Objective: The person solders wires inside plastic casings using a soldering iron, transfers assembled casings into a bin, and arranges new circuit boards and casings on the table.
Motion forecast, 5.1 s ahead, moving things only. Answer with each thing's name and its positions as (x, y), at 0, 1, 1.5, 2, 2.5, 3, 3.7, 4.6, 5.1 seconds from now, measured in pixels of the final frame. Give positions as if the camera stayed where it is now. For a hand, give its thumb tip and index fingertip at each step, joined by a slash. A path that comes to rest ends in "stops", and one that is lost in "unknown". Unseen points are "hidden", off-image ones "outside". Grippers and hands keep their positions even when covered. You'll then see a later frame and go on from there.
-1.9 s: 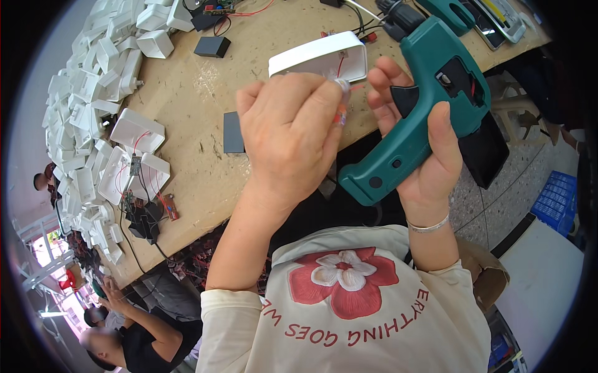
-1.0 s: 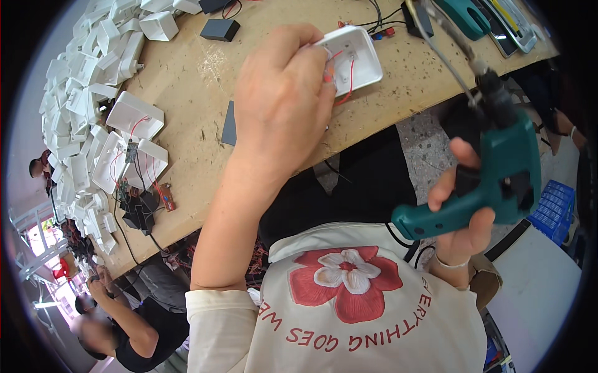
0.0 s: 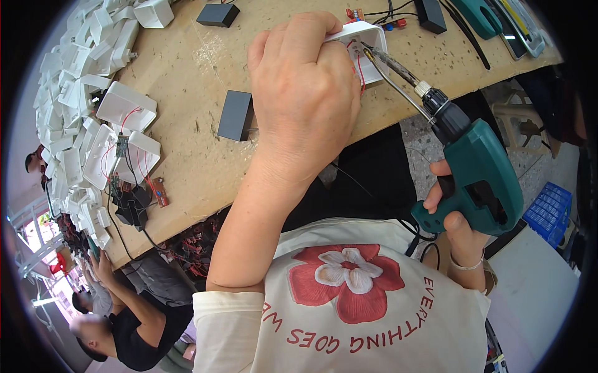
green soldering gun: (477, 168) (477, 154) (477, 153) (478, 156) (482, 160) (477, 158) (465, 165) (472, 161) (474, 166)
right hand: (448, 221)/(449, 153) (448, 207)/(449, 153) (444, 208)/(447, 161) (442, 212)/(454, 148) (442, 215)/(451, 169) (439, 208)/(447, 171) (427, 215)/(449, 160) (432, 225)/(447, 153) (432, 228)/(449, 155)

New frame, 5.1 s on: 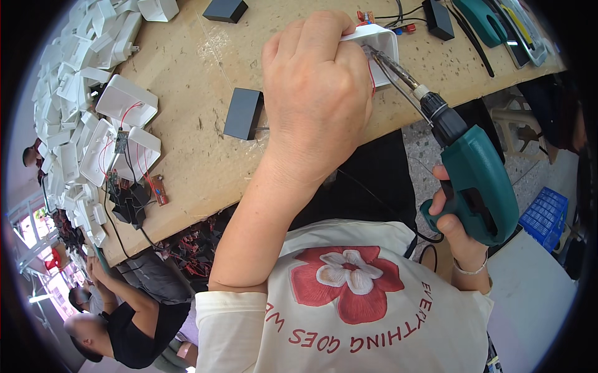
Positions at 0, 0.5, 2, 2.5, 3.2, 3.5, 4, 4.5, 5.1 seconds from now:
green soldering gun: (476, 172) (473, 167) (472, 183) (474, 187) (468, 174) (467, 171) (467, 170) (466, 172) (469, 180)
right hand: (434, 231)/(451, 160) (431, 232)/(450, 159) (432, 240)/(442, 177) (431, 244)/(443, 178) (424, 219)/(436, 177) (422, 213)/(433, 178) (423, 216)/(434, 187) (424, 227)/(440, 165) (424, 232)/(441, 169)

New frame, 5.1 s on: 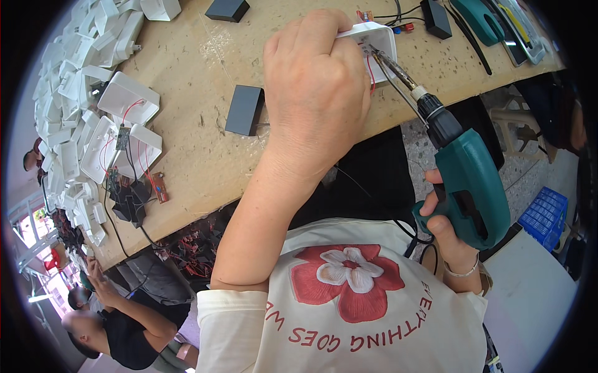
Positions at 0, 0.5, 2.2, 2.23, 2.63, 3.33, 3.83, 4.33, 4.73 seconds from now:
green soldering gun: (469, 175) (468, 166) (469, 95) (468, 94) hidden hidden (493, 112) (425, 168) (196, 127)
white plastic casing with red wires: (368, 52) (369, 53) (363, 51) (363, 51) (351, 43) (349, 47) (348, 57) (343, 58) (343, 58)
left hand: (367, 41)/(364, 42) (368, 41)/(365, 42) (346, 61)/(346, 47) (345, 60)/(344, 45) (336, 46)/(328, 33) (347, 50)/(338, 31) (340, 60)/(325, 19) (371, 247)/(389, 188) (275, 189)/(239, 149)
right hand: (425, 227)/(441, 165) (426, 223)/(440, 162) (509, 133)/(433, 58) (507, 128)/(431, 55) unknown

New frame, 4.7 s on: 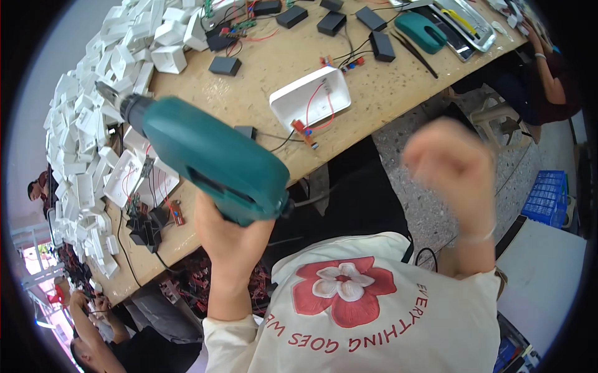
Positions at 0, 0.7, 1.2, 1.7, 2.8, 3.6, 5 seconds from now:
green soldering gun: (210, 154) (268, 72) (290, 77) (301, 83) (294, 85) (291, 80) (307, 73)
black tweezers: (416, 54) (429, 98) (383, 102) (352, 103) (339, 88) (335, 87) (355, 101)
left hand: (273, 200)/(243, 169) (295, 125)/(273, 90) (305, 113)/(281, 95) (312, 116)/(287, 100) (311, 115)/(288, 101) (312, 114)/(290, 111) (318, 113)/(297, 87)
right hand: (418, 159)/(408, 139) (436, 92)/(423, 70) (387, 110)/(381, 87) (359, 112)/(359, 100) (349, 91)/(349, 94) (338, 87)/(340, 84) (364, 113)/(356, 102)

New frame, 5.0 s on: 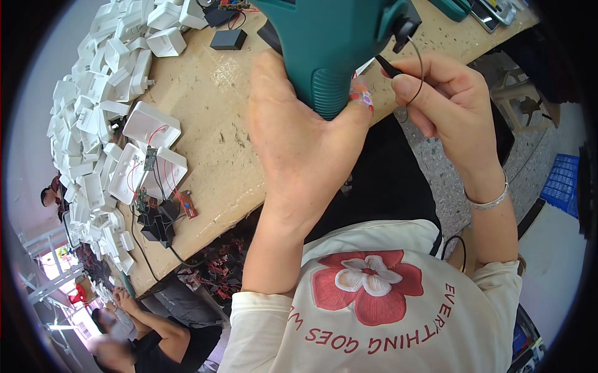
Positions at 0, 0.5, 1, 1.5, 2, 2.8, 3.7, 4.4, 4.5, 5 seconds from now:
green soldering gun: (327, 37) (329, 36) (373, 32) (339, 31) (316, 41) (303, 42) (310, 25) (279, 32) (274, 30) (304, 26)
black tweezers: (390, 68) (395, 75) (434, 77) (459, 81) (470, 96) (425, 58) (449, 26) (504, 91) (501, 88) (438, 18)
left hand: (344, 84)/(317, 54) (358, 91)/(315, 65) (354, 82)/(336, 54) (337, 85)/(316, 58) (325, 94)/(301, 66) (333, 103)/(289, 70) (343, 101)/(301, 64) (329, 112)/(286, 67) (330, 112)/(288, 65) (339, 110)/(300, 69)
right hand: (399, 83)/(387, 70) (409, 89)/(393, 79) (458, 82)/(433, 76) (466, 84)/(453, 73) (470, 105)/(466, 91) (429, 60)/(435, 55) (461, 36)/(457, 22) (500, 96)/(503, 81) (500, 93)/(504, 78) (450, 33)/(450, 17)

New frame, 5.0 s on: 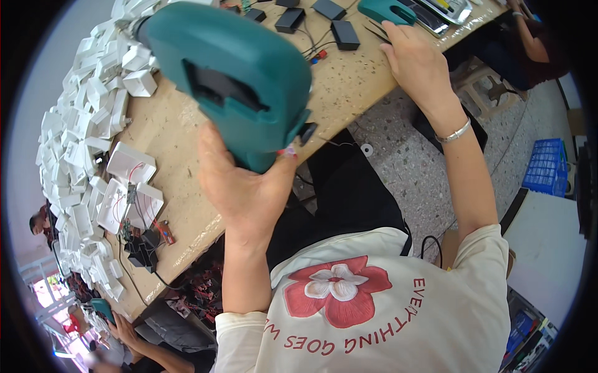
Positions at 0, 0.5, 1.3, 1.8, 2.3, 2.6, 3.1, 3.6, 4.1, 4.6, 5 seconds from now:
green soldering gun: (238, 75) (334, 76) (456, 105) (405, 78) (357, 63) (418, 79) (447, 134) (421, 130) (412, 127) stops
white plastic casing with red wires: (296, 88) (296, 88) (296, 88) (296, 88) (268, 94) (276, 90) (269, 90) (272, 88) stops
black tweezers: (379, 33) (376, 38) (367, 54) stops
left hand: (276, 144)/(238, 115) (310, 136)/(276, 110) (315, 134)/(314, 117) (281, 126)/(277, 114) (270, 113)/(264, 108) (273, 110)/(266, 104) (277, 87)/(270, 88) (278, 85)/(270, 81) (283, 87)/(275, 81) stops
right hand: (392, 46)/(391, 29) (318, 206)/(323, 124) (463, 146)/(418, 92) (391, 113)/(370, 69) (354, 85)/(325, 61) (393, 133)/(383, 66) (418, 186)/(422, 130) (399, 175)/(400, 157) (391, 173)/(392, 154) (393, 182)/(393, 147) (391, 177)/(393, 144)

